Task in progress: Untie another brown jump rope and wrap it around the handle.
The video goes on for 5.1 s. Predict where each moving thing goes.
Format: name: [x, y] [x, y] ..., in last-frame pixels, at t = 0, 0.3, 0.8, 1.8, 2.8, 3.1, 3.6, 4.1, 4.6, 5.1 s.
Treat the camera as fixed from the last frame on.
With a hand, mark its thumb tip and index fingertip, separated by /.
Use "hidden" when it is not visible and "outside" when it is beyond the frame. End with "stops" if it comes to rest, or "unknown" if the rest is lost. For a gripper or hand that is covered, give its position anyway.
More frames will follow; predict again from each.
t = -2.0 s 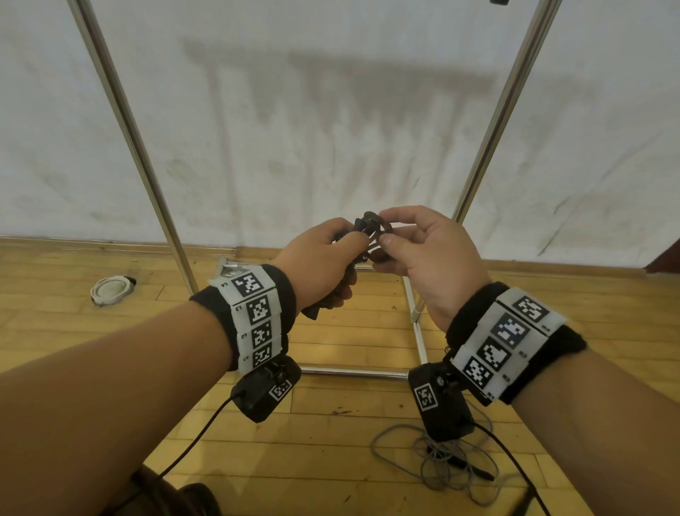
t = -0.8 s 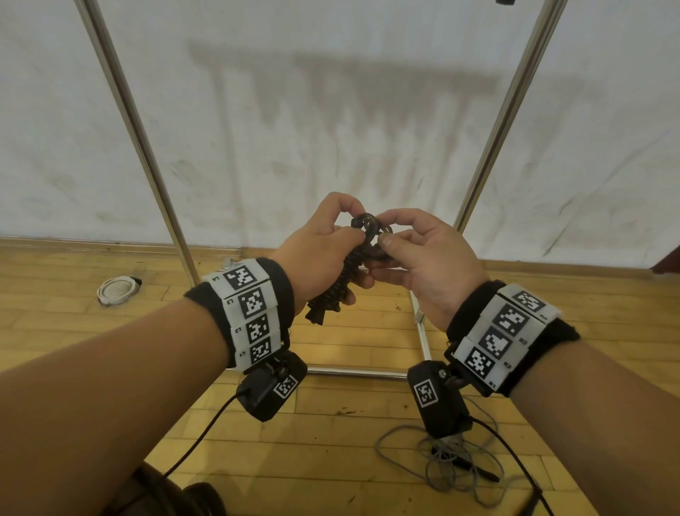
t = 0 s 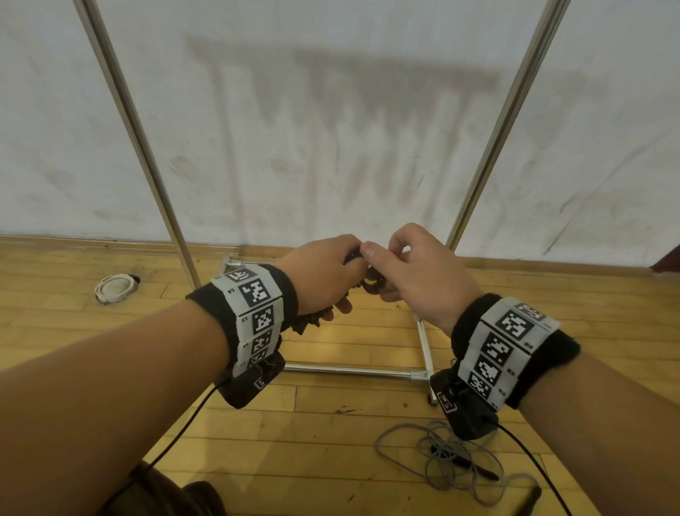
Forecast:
dark brown jump rope: [359, 281] [359, 272] [335, 300] [341, 284] [340, 286] [340, 290] [333, 300] [348, 278] [356, 292] [334, 279]
left hand: [367, 252]/[367, 262] [374, 265]/[372, 268] [369, 260]/[375, 263] [364, 228]/[368, 235] [369, 234]/[366, 232] [374, 246]/[366, 232] [380, 275]/[373, 248] [356, 301]/[363, 260] [397, 311]/[379, 306] [363, 286]/[351, 297]
right hand: [366, 240]/[383, 255] [367, 247]/[378, 272] [375, 248]/[383, 268] [382, 231]/[370, 234] [384, 227]/[383, 223] [368, 231]/[372, 258] [377, 261]/[374, 275] [362, 281]/[362, 291] [373, 284]/[400, 307] [397, 259]/[422, 285]

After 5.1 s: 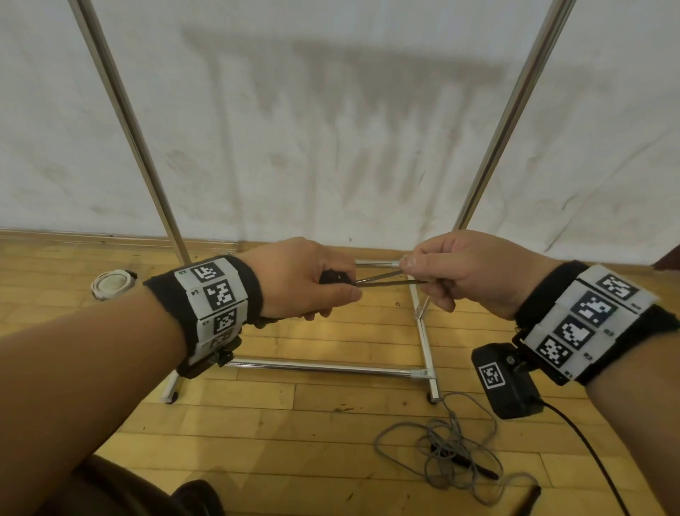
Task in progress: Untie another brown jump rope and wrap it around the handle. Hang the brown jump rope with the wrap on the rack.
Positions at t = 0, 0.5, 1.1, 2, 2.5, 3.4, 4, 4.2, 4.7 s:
dark brown jump rope: [334, 279] [323, 281] [341, 261] [317, 231] [269, 173] outside outside outside outside
left hand: [364, 286]/[352, 297] [361, 214]/[356, 243] [333, 198]/[345, 213] [326, 163]/[332, 160] [285, 102]/[261, 83] outside outside outside outside
right hand: [399, 258]/[425, 286] [363, 246]/[356, 250] [335, 282]/[336, 289] [331, 134]/[332, 152] [272, 61]/[294, 94] outside outside outside outside

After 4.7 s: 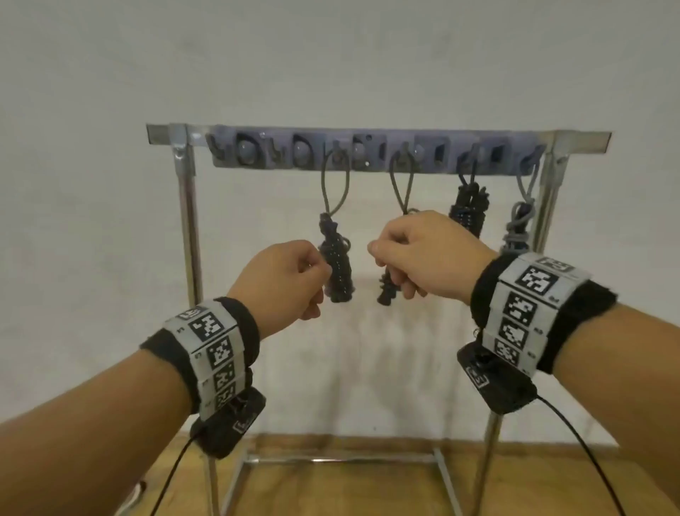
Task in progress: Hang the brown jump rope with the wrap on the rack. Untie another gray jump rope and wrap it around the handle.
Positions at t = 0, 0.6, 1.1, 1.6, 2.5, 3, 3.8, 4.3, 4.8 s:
left hand: [324, 265]/[326, 277] outside outside outside outside outside outside outside outside
right hand: [373, 241]/[381, 263] outside outside outside outside outside outside outside outside

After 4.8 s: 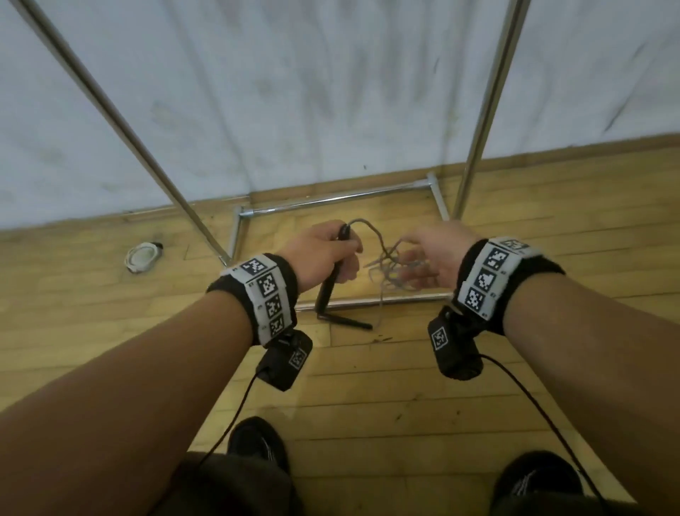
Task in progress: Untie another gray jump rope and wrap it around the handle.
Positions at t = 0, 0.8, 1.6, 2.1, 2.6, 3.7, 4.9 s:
gray jump rope with black handles: [380, 268] [344, 303] [339, 259] [342, 243] [357, 243] [366, 235] [329, 132]
left hand: [355, 248]/[362, 254] [290, 67]/[304, 96] [191, 12]/[208, 17] [341, 150]/[343, 152] [217, 95]/[227, 103] [229, 57]/[228, 84] [197, 86]/[209, 104]
right hand: [399, 235]/[398, 249] [323, 65]/[311, 96] [372, 199]/[376, 220] [346, 138]/[351, 165] [407, 163]/[411, 193] [418, 149]/[421, 171] [437, 165]/[451, 190]

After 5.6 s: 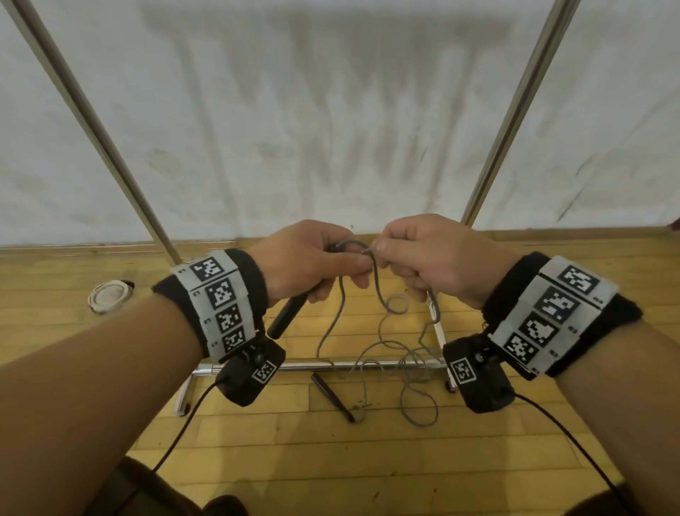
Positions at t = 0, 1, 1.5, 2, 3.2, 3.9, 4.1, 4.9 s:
gray jump rope with black handles: [385, 314] [362, 320] [347, 329] [294, 315] [300, 301] [362, 317] [352, 312] [308, 311]
left hand: [367, 258]/[369, 269] [296, 203]/[302, 199] [339, 216]/[342, 228] [224, 193]/[236, 201] [210, 187]/[224, 197] [371, 259]/[371, 261] [370, 235]/[370, 246] [281, 221]/[285, 222]
right hand: [377, 246]/[380, 267] [398, 243]/[406, 266] [392, 242]/[396, 266] [435, 268]/[447, 295] [436, 266]/[446, 296] [379, 243]/[390, 271] [386, 234]/[396, 264] [404, 277]/[411, 300]

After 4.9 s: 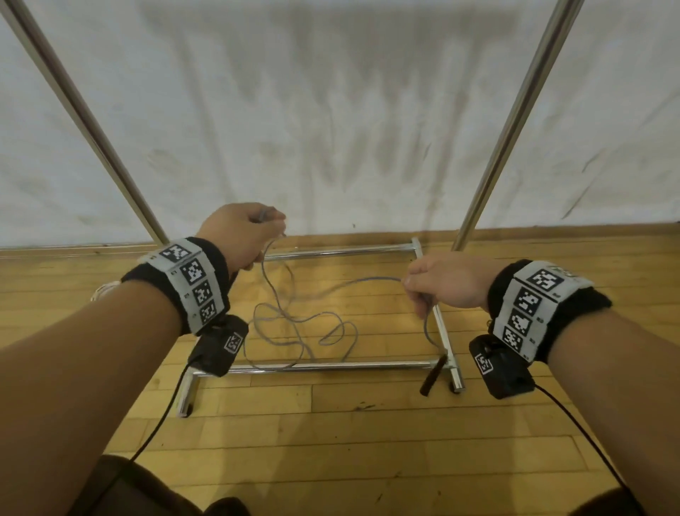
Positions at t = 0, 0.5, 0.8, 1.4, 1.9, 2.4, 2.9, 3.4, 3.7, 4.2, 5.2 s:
gray jump rope with black handles: [308, 314] [357, 317] [339, 280] [345, 329] [347, 322] [359, 323] [348, 215] [383, 127] [390, 230] [397, 312] [384, 307]
left hand: [281, 222]/[285, 223] [377, 241]/[363, 265] [304, 164]/[310, 185] [351, 270]/[353, 256] [372, 293]/[379, 281] [380, 276]/[391, 285] [281, 179]/[303, 172] [208, 161]/[224, 148] [258, 177]/[275, 171] [396, 252]/[415, 261] [374, 215]/[406, 215]
right hand: [406, 278]/[414, 302] [389, 244]/[393, 270] [407, 250]/[409, 276] [388, 270]/[393, 288] [371, 254]/[372, 269] [387, 288]/[363, 260] [395, 264]/[390, 278] [578, 119]/[576, 135] [483, 264]/[498, 277] [396, 290]/[387, 271] [365, 261]/[359, 251]

